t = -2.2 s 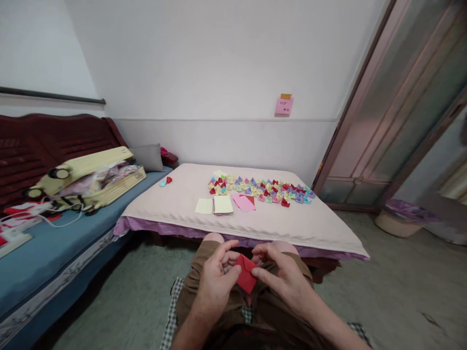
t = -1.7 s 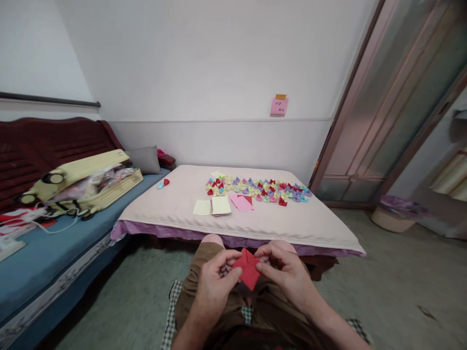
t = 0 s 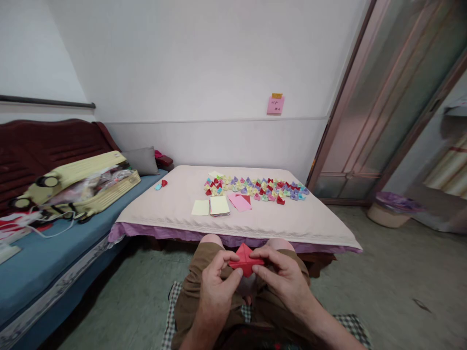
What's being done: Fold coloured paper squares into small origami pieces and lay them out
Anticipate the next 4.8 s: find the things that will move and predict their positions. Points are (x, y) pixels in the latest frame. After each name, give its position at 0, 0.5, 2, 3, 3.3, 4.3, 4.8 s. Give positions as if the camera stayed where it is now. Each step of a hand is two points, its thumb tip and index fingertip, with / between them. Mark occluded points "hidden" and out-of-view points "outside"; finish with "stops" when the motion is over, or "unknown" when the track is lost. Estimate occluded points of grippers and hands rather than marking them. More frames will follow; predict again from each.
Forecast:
red origami piece: (245, 261) (244, 264) (248, 272) (246, 264) (245, 262) (240, 257) (242, 258)
left hand: (240, 270)/(239, 263) (238, 264)/(241, 269) (246, 270)/(244, 272) (242, 270)/(246, 261) (240, 267)/(249, 266) (237, 266)/(243, 267) (234, 264)/(238, 269)
right hand: (254, 264)/(250, 258) (256, 262)/(250, 266) (252, 270)/(256, 275) (249, 259)/(250, 260) (248, 258)/(248, 258) (241, 261)/(243, 267) (243, 262)/(243, 264)

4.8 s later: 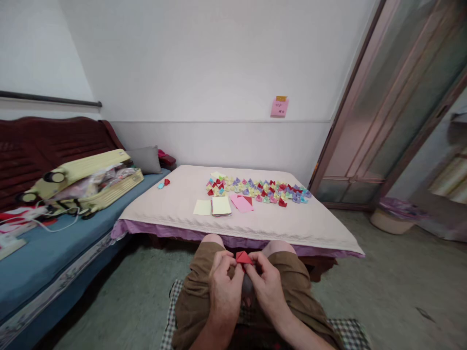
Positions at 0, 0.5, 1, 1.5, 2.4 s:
red origami piece: (244, 258) (246, 261) (246, 270) (244, 272) (241, 264)
left hand: (236, 263)/(240, 268) (231, 256)/(237, 259) (241, 266)/(238, 255) (240, 274)/(241, 260) (238, 265)/(238, 254)
right hand: (245, 261)/(245, 263) (247, 258)/(249, 263) (246, 266)/(250, 270) (246, 270)/(249, 274) (251, 266)/(247, 268)

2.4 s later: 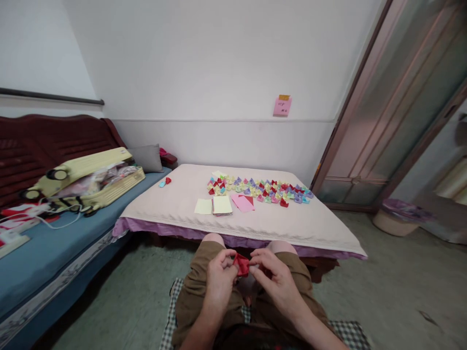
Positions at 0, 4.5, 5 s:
red origami piece: (242, 264) (291, 200) (291, 200)
right hand: (252, 266)/(248, 268) (248, 216)/(245, 212) (249, 220)/(241, 214)

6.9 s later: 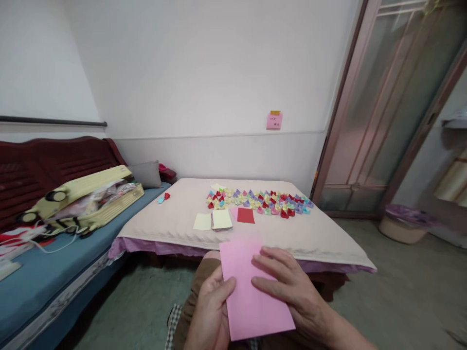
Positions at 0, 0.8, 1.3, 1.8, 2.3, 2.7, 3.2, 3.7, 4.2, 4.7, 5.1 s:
pink paper sheet: (253, 289) (248, 265) (253, 264) (246, 274) (247, 275) (248, 276) (249, 278) (249, 278) (249, 279) (248, 287) (255, 309)
left hand: (238, 274)/(237, 249) (241, 277)/(243, 259) (238, 274)/(239, 257) (239, 277)/(238, 267) (240, 275)/(240, 270) (242, 276)/(241, 271) (241, 276)/(228, 258) (240, 276)/(222, 259) (240, 277)/(223, 258) (243, 287)/(232, 256) (248, 325)/(267, 291)
right hand: (269, 290)/(253, 282) (269, 281)/(262, 284) (267, 263)/(274, 278) (261, 273)/(269, 287) (262, 270)/(272, 284) (262, 272)/(273, 279) (263, 273)/(272, 264) (262, 274)/(270, 264) (265, 276)/(266, 263) (265, 278)/(261, 274) (265, 286)/(260, 287)

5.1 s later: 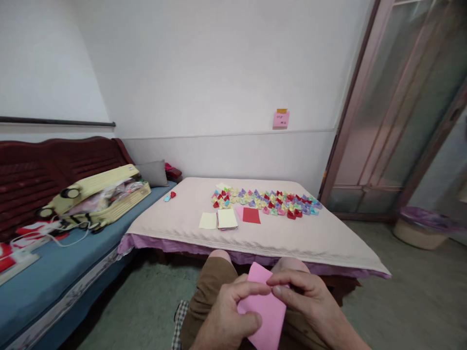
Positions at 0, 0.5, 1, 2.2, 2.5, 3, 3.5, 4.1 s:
pink paper sheet: (263, 307) (248, 282) (247, 280) (256, 264) (254, 266) (257, 270) (252, 271) (267, 293)
left hand: (256, 322)/(275, 290) (246, 292)/(250, 260) (247, 290)/(248, 258) (227, 261)/(233, 249) (255, 281)/(258, 288) (230, 266)/(234, 278) (249, 283)/(251, 276) (257, 300)/(253, 278)
right hand: (273, 284)/(268, 285) (256, 286)/(254, 274) (261, 290)/(256, 257) (262, 283)/(263, 256) (258, 284)/(261, 261) (259, 289)/(261, 265) (254, 294)/(256, 272) (277, 289)/(269, 288)

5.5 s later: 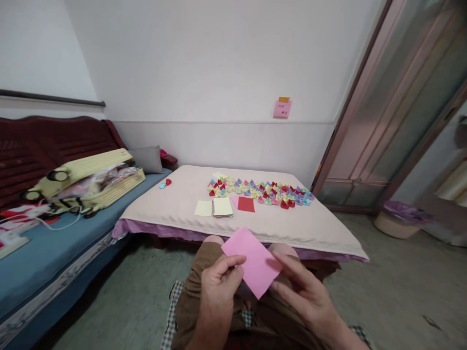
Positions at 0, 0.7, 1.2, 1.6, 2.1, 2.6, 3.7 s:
pink paper sheet: (252, 262) (247, 252) (246, 251) (245, 253) (246, 255) (248, 255) (250, 254)
left hand: (244, 267)/(246, 261) (246, 273)/(249, 263) (251, 272)/(250, 279) (250, 271)/(248, 283) (250, 272)/(246, 283) (251, 274)/(237, 265) (251, 271)/(238, 265)
right hand: (273, 280)/(269, 251) (259, 268)/(260, 274) (259, 265)/(261, 271) (257, 263)/(266, 273) (257, 263)/(266, 275) (258, 263)/(268, 275) (260, 262)/(269, 273)

